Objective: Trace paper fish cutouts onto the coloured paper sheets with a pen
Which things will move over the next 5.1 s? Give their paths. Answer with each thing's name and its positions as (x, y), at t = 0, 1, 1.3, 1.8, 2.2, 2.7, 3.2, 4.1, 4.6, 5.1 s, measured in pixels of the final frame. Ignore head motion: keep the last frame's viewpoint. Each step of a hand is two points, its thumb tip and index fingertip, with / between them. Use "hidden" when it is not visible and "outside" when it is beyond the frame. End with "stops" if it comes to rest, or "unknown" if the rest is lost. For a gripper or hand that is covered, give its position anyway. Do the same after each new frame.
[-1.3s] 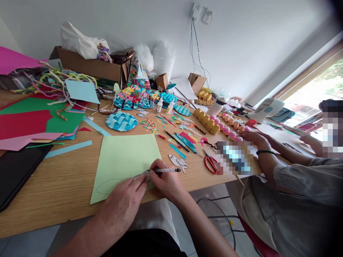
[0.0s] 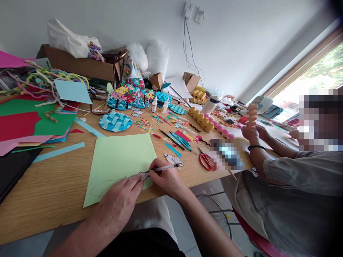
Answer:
clear pen with black ends: (165, 168) (165, 167) (166, 168) (167, 167) (168, 167) (168, 170) (167, 176) (168, 176) (170, 177) (170, 181)
left hand: (130, 191)/(145, 181) (134, 188)/(148, 180) (135, 187)/(149, 180) (139, 186)/(151, 180) stops
right hand: (153, 172)/(151, 173) (155, 171)/(153, 172) (156, 171)/(154, 172) (157, 171)/(155, 172) (158, 170)/(156, 172) (158, 172)/(157, 173) (157, 176)/(155, 178) (157, 176)/(155, 177) (159, 178)/(156, 179) (159, 179)/(157, 181)

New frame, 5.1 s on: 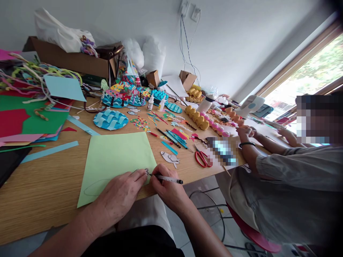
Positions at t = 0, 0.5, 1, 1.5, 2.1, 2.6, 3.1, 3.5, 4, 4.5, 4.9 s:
clear pen with black ends: (167, 178) (166, 177) (164, 174) (167, 173) (165, 174) (163, 174) (162, 177) (161, 179) (157, 181) (165, 174) (162, 177)
left hand: (135, 183)/(148, 177) (135, 183)/(147, 176) (134, 183)/(149, 169) (133, 185)/(149, 166) (134, 184)/(147, 171) (135, 184)/(148, 170) (135, 182)/(147, 170) (136, 183)/(147, 170) (137, 184)/(147, 168) stops
right hand: (155, 177)/(153, 179) (155, 177)/(152, 179) (152, 176)/(148, 177) (156, 174)/(155, 176) (152, 176)/(149, 177) (152, 176)/(148, 177) (151, 179)/(147, 179) (149, 182)/(144, 182) (147, 184)/(144, 184) (152, 176)/(150, 178) (150, 179)/(146, 179)

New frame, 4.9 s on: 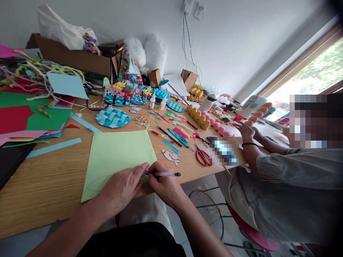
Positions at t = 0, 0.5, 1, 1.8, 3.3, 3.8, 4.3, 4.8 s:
clear pen with black ends: (163, 174) (157, 178) (178, 173) (164, 174) (160, 176) (160, 178) (166, 176) (162, 176)
left hand: (136, 181)/(148, 165) (140, 182)/(149, 166) (136, 182)/(148, 165) (130, 178)/(146, 175) (134, 176)/(142, 180) stops
right hand: (152, 176)/(148, 176) (148, 182)/(145, 182) (160, 168)/(159, 170) (152, 167)/(150, 166) (147, 179)/(144, 181) stops

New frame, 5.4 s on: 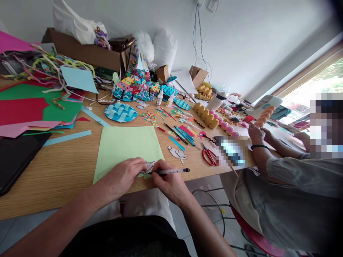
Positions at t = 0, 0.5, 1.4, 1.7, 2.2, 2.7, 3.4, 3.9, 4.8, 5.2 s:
clear pen with black ends: (170, 171) (168, 172) (163, 171) (163, 171) (167, 171) (163, 172) (172, 175) (165, 173) (166, 177) (167, 176)
left hand: (140, 170)/(148, 174) (140, 170)/(148, 174) (139, 170)/(149, 173) (138, 170)/(149, 173) (138, 170)/(149, 174) (138, 170)/(148, 173) (137, 168)/(148, 170) (134, 159)/(141, 162) (138, 169)/(145, 166) (141, 165)/(148, 162)
right hand: (155, 175)/(154, 175) (154, 175)/(153, 176) (150, 174)/(148, 175) (150, 175)/(149, 175) (154, 175)/(152, 176) (151, 175)/(148, 175) (157, 166)/(151, 166) (154, 166)/(149, 161) (156, 166)/(152, 162) (158, 165)/(153, 161)

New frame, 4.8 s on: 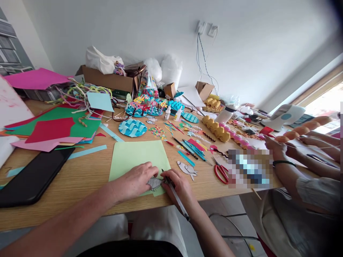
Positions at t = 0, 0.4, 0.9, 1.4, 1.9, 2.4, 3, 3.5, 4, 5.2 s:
clear pen with black ends: (175, 194) (177, 194) (184, 195) (183, 193) (187, 207) (179, 205) (164, 207) (148, 201) (146, 208) (140, 195)
white paper fish cutout: (154, 183) (153, 183) (108, 146) (90, 162) (87, 162) stops
left hand: (147, 184)/(154, 181) (150, 180)/(157, 178) (109, 146)/(111, 147) (93, 170)/(97, 162) (105, 203)/(118, 179) (107, 201)/(119, 180) (110, 195)/(116, 185) (101, 193)/(116, 199) (102, 195)/(116, 199) (100, 196)/(117, 200)
right hand: (165, 182)/(160, 178) (166, 181)/(162, 177) (171, 179)/(168, 175) (170, 179)/(166, 175) (173, 189)/(169, 183) (169, 188)/(164, 183) (146, 194)/(142, 191) (132, 194)/(128, 194) (131, 198)/(128, 199) (127, 189)/(124, 190)

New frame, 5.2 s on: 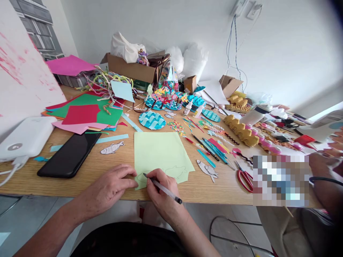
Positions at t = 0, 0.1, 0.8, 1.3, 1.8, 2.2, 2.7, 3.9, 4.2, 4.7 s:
right hand: (150, 180)/(147, 180) (150, 180)/(146, 180) (153, 185)/(150, 186) (152, 182)/(149, 183) (150, 181)/(147, 180) (153, 185)/(151, 187) (152, 181)/(148, 181) (154, 183)/(150, 185) (154, 184)/(150, 186) (150, 180)/(147, 181)

